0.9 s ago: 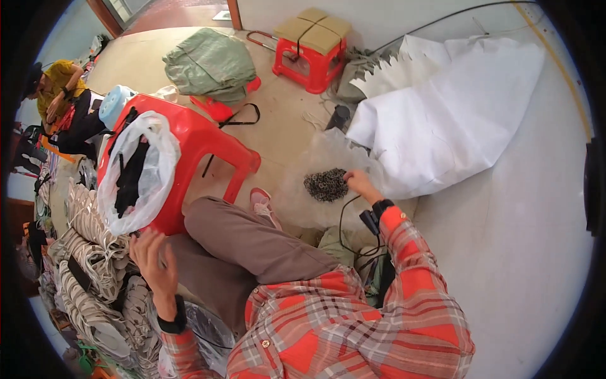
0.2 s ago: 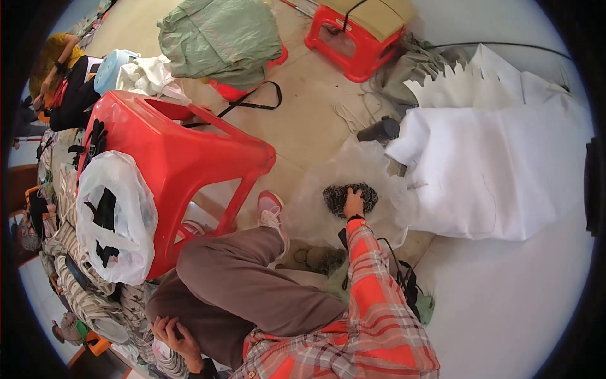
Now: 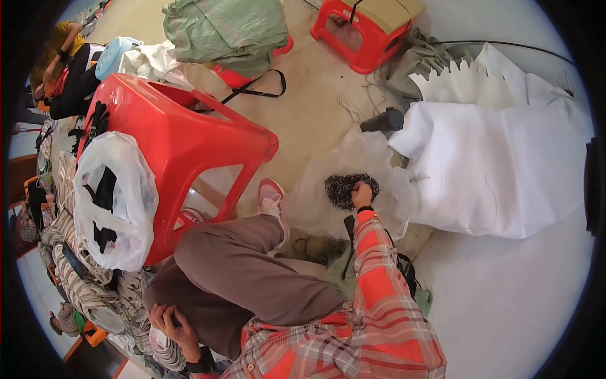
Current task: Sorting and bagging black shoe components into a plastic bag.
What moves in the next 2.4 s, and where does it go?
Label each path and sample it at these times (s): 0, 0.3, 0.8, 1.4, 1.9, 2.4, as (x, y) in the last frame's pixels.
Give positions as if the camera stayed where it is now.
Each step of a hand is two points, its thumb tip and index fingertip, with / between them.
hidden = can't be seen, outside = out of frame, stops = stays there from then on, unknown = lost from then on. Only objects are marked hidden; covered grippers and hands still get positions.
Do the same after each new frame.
handful of small dark metal buckles: hidden hidden hidden (363, 184) (317, 202) hidden
left hand: (175, 314)/(173, 310) (173, 312)/(170, 309) (179, 321)/(175, 319) (188, 307)/(184, 305) (129, 278)/(116, 272) (154, 274)/(146, 269)
right hand: (353, 191)/(355, 186) (347, 194)/(362, 178) (342, 195)/(350, 175) (362, 182)/(359, 180) (313, 201)/(314, 199) (132, 214)/(93, 196)

